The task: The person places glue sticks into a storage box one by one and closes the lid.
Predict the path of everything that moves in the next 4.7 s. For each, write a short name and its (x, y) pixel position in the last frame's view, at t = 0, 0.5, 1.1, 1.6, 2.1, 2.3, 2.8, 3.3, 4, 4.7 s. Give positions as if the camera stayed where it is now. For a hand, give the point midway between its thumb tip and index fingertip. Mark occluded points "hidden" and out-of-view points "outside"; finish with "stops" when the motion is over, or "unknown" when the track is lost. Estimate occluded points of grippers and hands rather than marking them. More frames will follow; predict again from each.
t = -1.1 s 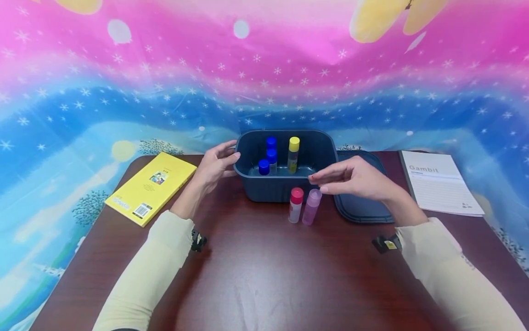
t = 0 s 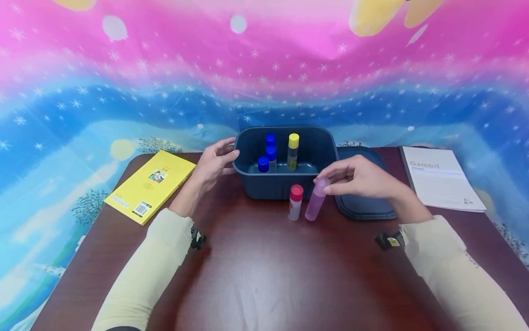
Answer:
pink translucent glue stick: (317, 200) (334, 172) (329, 152) (312, 149) (300, 150) (297, 152) (291, 153) (290, 158) stops
right hand: (324, 185) (350, 155) (360, 139) (337, 135) (314, 135) (308, 136) (296, 138) (293, 149) (294, 149) (300, 141)

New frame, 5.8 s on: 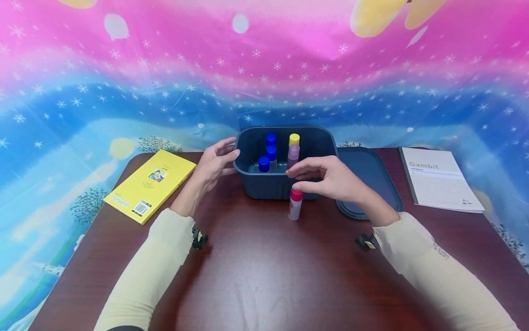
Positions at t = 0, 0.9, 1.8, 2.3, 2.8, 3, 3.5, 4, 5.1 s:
red-capped glue stick: (295, 203) (294, 205) (288, 162) (298, 150) (301, 157) (298, 158) (297, 160) (296, 164) (296, 165)
right hand: (295, 181) (292, 194) (309, 144) (319, 131) (308, 140) (300, 145) (294, 152) (293, 160) (292, 162)

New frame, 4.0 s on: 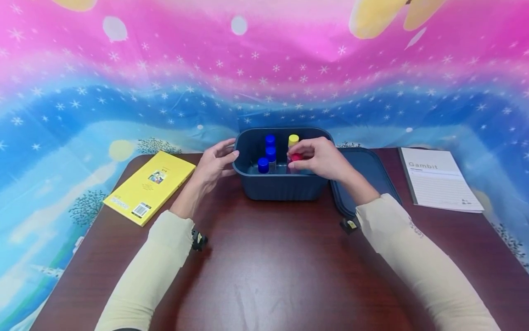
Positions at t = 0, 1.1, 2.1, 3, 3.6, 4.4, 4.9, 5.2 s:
right hand: (292, 161) (291, 163) (311, 143) (345, 137) (364, 143) (384, 155) (387, 164) (388, 170)

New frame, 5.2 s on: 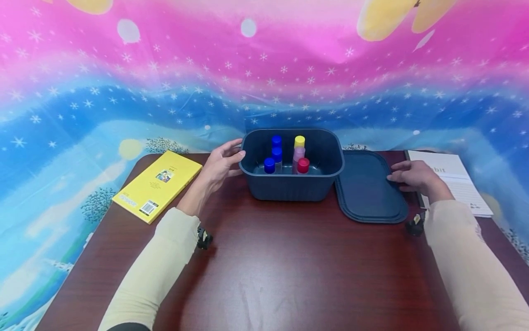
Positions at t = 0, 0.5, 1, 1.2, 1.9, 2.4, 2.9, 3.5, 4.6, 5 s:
dark blue storage box lid: (369, 186) (366, 184) (365, 183) (366, 179) (383, 153) (399, 131) (395, 122) (367, 111) (331, 112) (324, 112)
left hand: (246, 145) (246, 145) (246, 145) (246, 145) (246, 145) (246, 145) (246, 146) (246, 128) (274, 125) (269, 126)
right hand: (395, 172) (397, 172) (400, 169) (404, 165) (424, 144) (444, 126) (443, 120) (415, 109) (375, 114) (374, 109)

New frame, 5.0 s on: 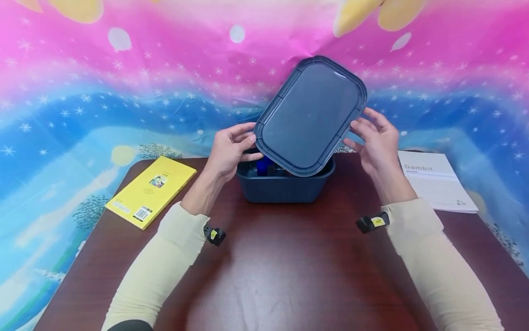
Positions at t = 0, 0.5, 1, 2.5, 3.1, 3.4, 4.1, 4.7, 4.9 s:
dark blue storage box lid: (311, 116) (304, 119) (298, 109) (293, 102) (284, 108) (281, 110) (282, 117) (283, 130) (283, 135)
left hand: (260, 129) (252, 127) (241, 120) (228, 111) (222, 114) (221, 117) (228, 125) (234, 141) (235, 145)
right hand: (361, 112) (361, 100) (359, 97) (355, 87) (350, 96) (346, 103) (341, 120) (339, 135) (337, 140)

